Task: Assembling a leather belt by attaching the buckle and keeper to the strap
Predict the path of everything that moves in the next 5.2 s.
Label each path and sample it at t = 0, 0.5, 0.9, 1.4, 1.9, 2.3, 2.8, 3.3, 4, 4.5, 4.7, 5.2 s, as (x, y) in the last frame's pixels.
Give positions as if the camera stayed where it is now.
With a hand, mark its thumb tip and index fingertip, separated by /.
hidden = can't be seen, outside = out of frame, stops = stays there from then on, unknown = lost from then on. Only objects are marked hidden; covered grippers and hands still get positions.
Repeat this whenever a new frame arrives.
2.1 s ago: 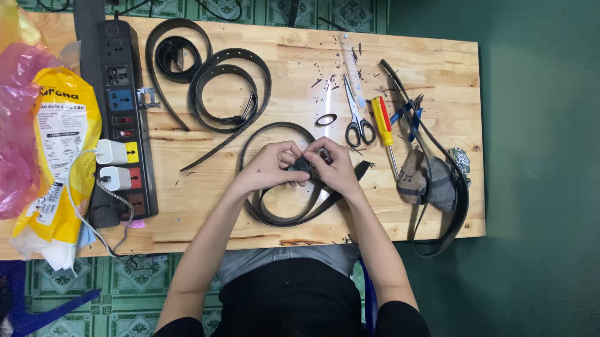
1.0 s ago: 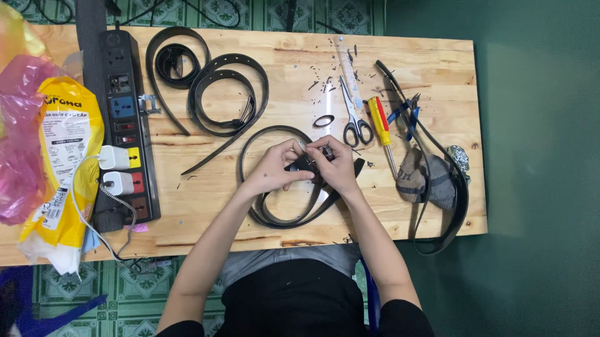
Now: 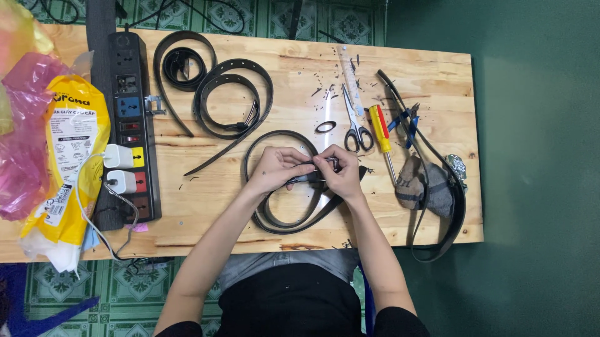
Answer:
black leather belt with silver buckle: (306, 178) (305, 178) (304, 180) (303, 181) (306, 179) (311, 172) (299, 153) (307, 150) (309, 154) (312, 157) (306, 158) (301, 163)
left hand: (313, 171)/(310, 161) (310, 170)/(307, 162) (311, 169)/(308, 163) (311, 168)/(309, 162) (313, 168)/(311, 160) (316, 186)/(318, 168) (306, 161)/(304, 148) (312, 158)/(305, 144) (313, 171)/(308, 139) (309, 157)/(307, 147) (302, 153)/(302, 144) (303, 161)/(303, 141)
right hand: (314, 157)/(316, 161) (312, 161)/(313, 164) (311, 162)/(311, 167) (312, 161)/(314, 169) (315, 157)/(316, 166) (328, 146)/(326, 151) (317, 157)/(322, 134) (326, 151)/(329, 141) (334, 143)/(334, 136) (335, 146)/(337, 138) (326, 148)/(327, 140) (317, 154)/(320, 150)

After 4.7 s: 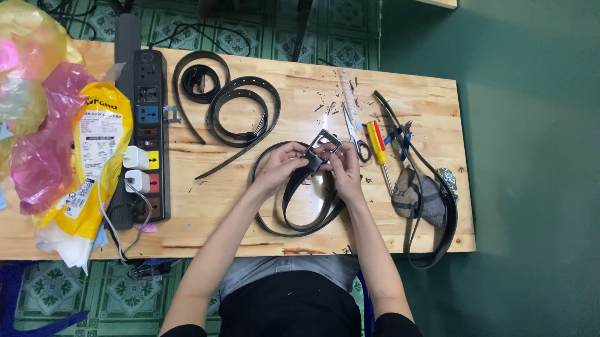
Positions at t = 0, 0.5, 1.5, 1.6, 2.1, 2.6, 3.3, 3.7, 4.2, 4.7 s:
black leather belt with silver buckle: (312, 164) (308, 168) (301, 175) (302, 174) (303, 173) (303, 172) (309, 169) (315, 166) (321, 161) (316, 160)
left hand: (309, 160)/(308, 152) (309, 166)/(310, 148) (310, 165)/(311, 159) (311, 166)/(311, 159) (312, 165)/(310, 153) (308, 164)/(306, 151) (313, 167)/(312, 155) (315, 169)/(313, 157) (320, 173)/(314, 152) (315, 173)/(310, 151)
right hand: (331, 153)/(332, 147) (322, 160)/(326, 156) (321, 165)/(332, 148) (321, 164)/(332, 146) (322, 163)/(329, 147) (318, 166)/(325, 146) (330, 154)/(334, 144) (337, 150)/(339, 146) (350, 147)/(352, 144) (344, 148)/(345, 146)

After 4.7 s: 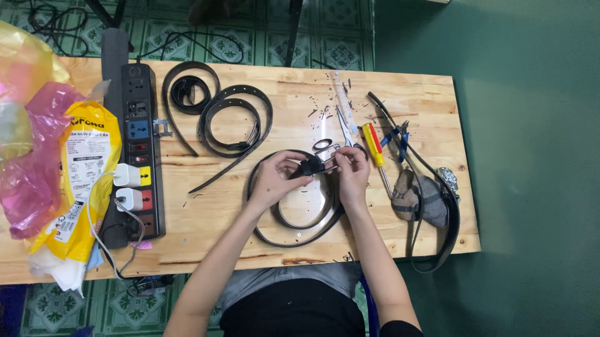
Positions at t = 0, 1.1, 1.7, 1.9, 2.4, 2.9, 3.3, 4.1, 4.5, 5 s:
black leather belt with silver buckle: (310, 168) (303, 161) (260, 194) (269, 206) (266, 194) (258, 183) (281, 184) (264, 219) (256, 213) (264, 211)
left hand: (309, 182)/(304, 158) (299, 161)/(296, 151) (278, 200)/(255, 192) (282, 210)/(265, 198) (256, 222)/(257, 197) (249, 202)/(252, 180) (263, 186)/(276, 173) (240, 191)/(253, 185) (225, 198)/(244, 182) (250, 196)/(254, 176)
right hand: (338, 153)/(340, 152) (331, 163)/(336, 143) (354, 222)/(349, 220) (348, 227)/(344, 225) (352, 227)/(347, 225) (332, 223)/(349, 205) (332, 233)/(339, 203) (442, 238)/(436, 218) (510, 265)/(514, 243) (420, 211)/(422, 200)

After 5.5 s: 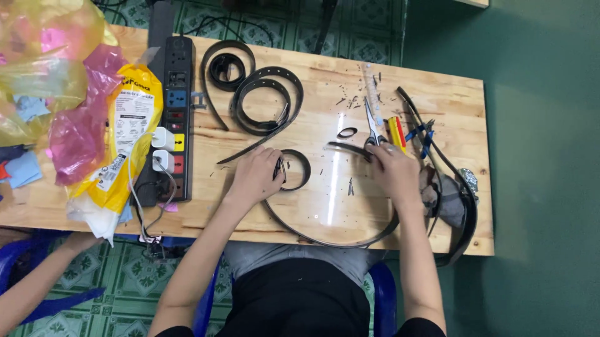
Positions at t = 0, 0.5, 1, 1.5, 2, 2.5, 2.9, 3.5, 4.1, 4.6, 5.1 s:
black leather belt with silver buckle: (295, 188) (295, 193) (295, 198) (292, 187) (297, 187) (297, 180) (299, 183) (310, 196) (301, 182) (303, 172) (305, 173)
left hand: (280, 174)/(281, 161) (282, 173)/(288, 162) (288, 174)/(294, 167) (289, 173)/(296, 161) (293, 178)/(291, 164) (293, 189)/(291, 174) (292, 184)/(293, 173) (290, 184)/(303, 167) (285, 169)/(297, 164) (283, 165)/(297, 160) (287, 170)/(294, 167)
right hand: (374, 158)/(367, 150) (305, 169)/(303, 160) (302, 173)/(304, 168) (296, 187)/(296, 181) (298, 183)/(294, 178) (304, 185)/(301, 177) (305, 179)/(302, 176) (324, 182)/(315, 163) (304, 166)/(299, 153) (312, 167)/(310, 154) (306, 158)/(296, 153)

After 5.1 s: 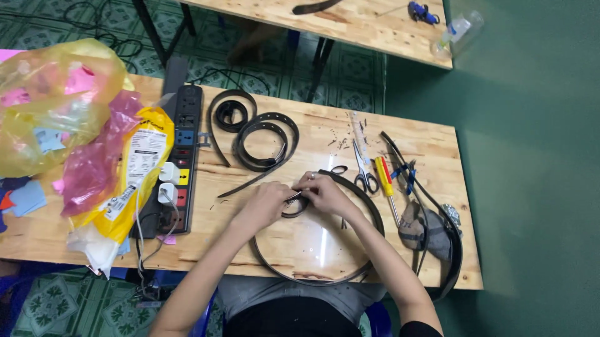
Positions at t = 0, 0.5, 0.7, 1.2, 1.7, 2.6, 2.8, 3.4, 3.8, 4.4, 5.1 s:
black leather belt with silver buckle: (300, 206) (296, 208) (296, 206) (294, 204) (300, 207) (296, 210) (295, 210) (294, 206) (306, 206) (323, 186) (335, 179)
left hand: (283, 204)/(289, 200) (284, 206)/(295, 201) (293, 215)/(295, 201) (292, 214)/(297, 201) (288, 206)/(293, 209) (285, 227)/(294, 210) (284, 224)/(293, 210) (289, 215)/(293, 198) (298, 208)/(295, 200) (319, 197)/(318, 180) (324, 180)/(321, 167)
right hand: (301, 192)/(292, 188) (300, 215)/(301, 195) (299, 214)/(298, 193) (297, 212)/(297, 195) (307, 212)/(302, 198) (299, 215)/(287, 192) (294, 222)/(287, 195) (296, 216)/(298, 194) (309, 212)/(306, 203) (329, 196)/(325, 175) (337, 182)/(344, 172)

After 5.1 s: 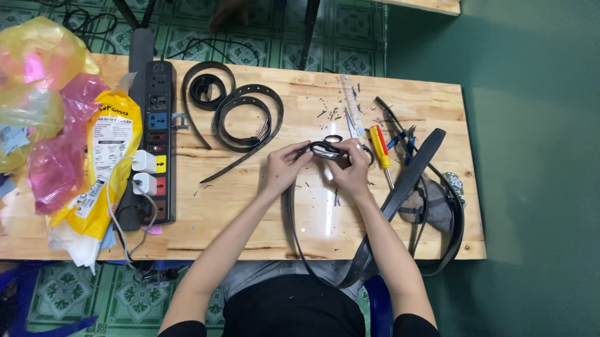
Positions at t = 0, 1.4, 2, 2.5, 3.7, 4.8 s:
black leather belt with silver buckle: (323, 152) (319, 154) (327, 180) (329, 157) (311, 169) (299, 259)
left hand: (312, 154)/(308, 140) (313, 158)/(303, 141) (318, 175)/(319, 151) (316, 169)/(314, 145) (303, 165)/(301, 149) (279, 266)/(268, 242)
right hand: (326, 155)/(332, 144) (315, 160)/(328, 150) (325, 172)/(320, 165) (326, 166)/(317, 162) (320, 166)/(324, 154) (310, 284)/(303, 244)

